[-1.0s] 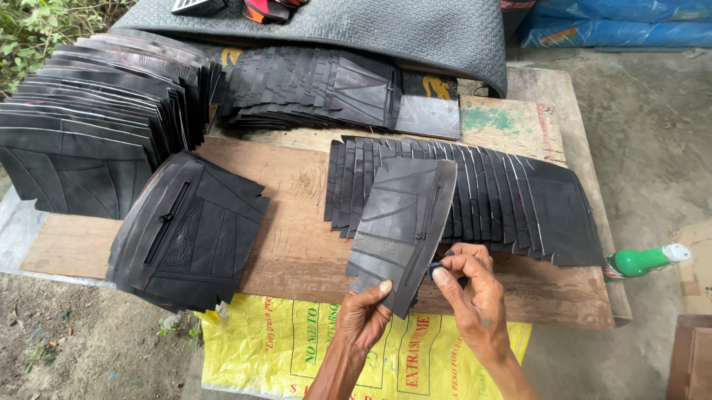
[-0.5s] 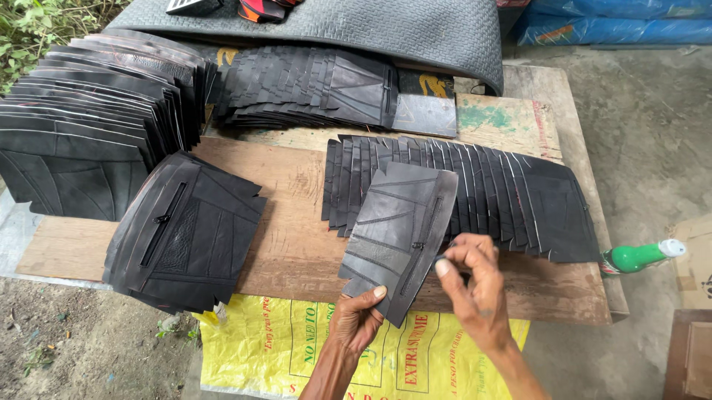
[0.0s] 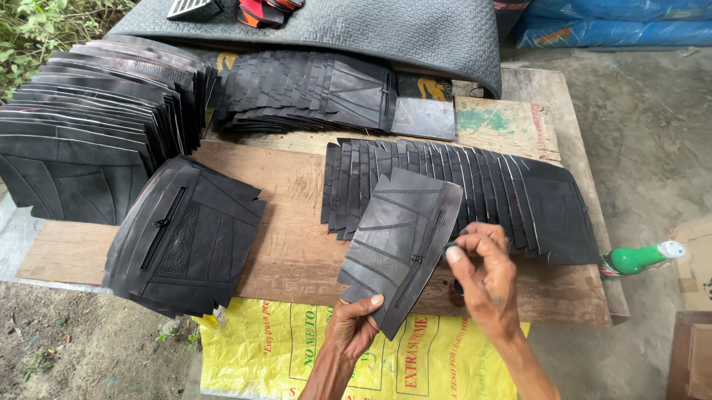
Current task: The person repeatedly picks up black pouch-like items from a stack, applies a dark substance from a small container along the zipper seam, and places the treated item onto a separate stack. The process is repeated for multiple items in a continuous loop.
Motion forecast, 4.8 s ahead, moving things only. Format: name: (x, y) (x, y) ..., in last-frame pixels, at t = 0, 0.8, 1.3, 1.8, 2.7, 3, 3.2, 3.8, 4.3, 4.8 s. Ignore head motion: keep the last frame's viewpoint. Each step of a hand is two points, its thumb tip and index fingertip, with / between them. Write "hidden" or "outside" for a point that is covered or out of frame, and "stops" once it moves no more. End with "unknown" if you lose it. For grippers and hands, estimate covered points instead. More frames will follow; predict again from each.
black leather pouch panel with zipper: (402, 246) (403, 264) (401, 265) (402, 264) (404, 264) (400, 254) (393, 252) (399, 255) (400, 259) (398, 245)
small black sponge applicator: (452, 248) (475, 220) (474, 222) (477, 220) (478, 221) (455, 254) (477, 238) (458, 241) (470, 221) (446, 245)
left hand: (378, 300)/(378, 273) (373, 315)/(377, 286) (372, 316)/(375, 285) (372, 315)/(374, 287) (374, 315)/(377, 286) (372, 306)/(371, 278) (367, 303)/(369, 274) (372, 306)/(374, 277) (370, 309)/(373, 281) (373, 297)/(374, 270)
right hand: (454, 252)/(454, 249) (478, 222)/(472, 221) (477, 224)/(473, 222) (481, 222)/(479, 222) (485, 224)/(483, 224) (463, 252)/(460, 251) (485, 242)/(481, 241) (462, 244)/(461, 246) (475, 227)/(473, 230) (451, 253)/(451, 253)

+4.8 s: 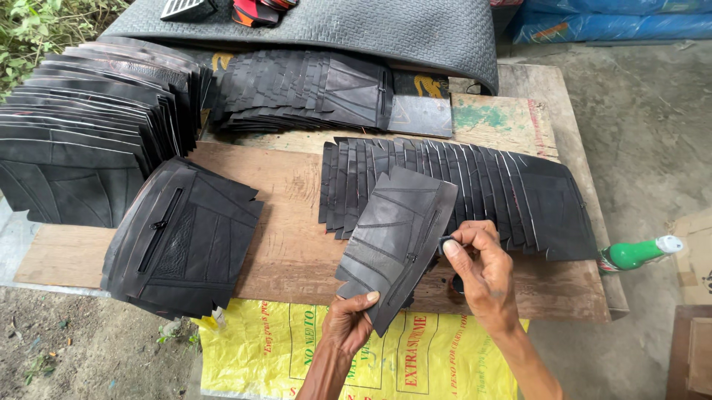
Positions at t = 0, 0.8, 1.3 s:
black leather pouch panel with zipper: (397, 243) (404, 241) (400, 229)
small black sponge applicator: (445, 243) (453, 237) (414, 291)
right hand: (449, 251)/(449, 251) (454, 242)/(454, 243) (415, 297)/(419, 295)

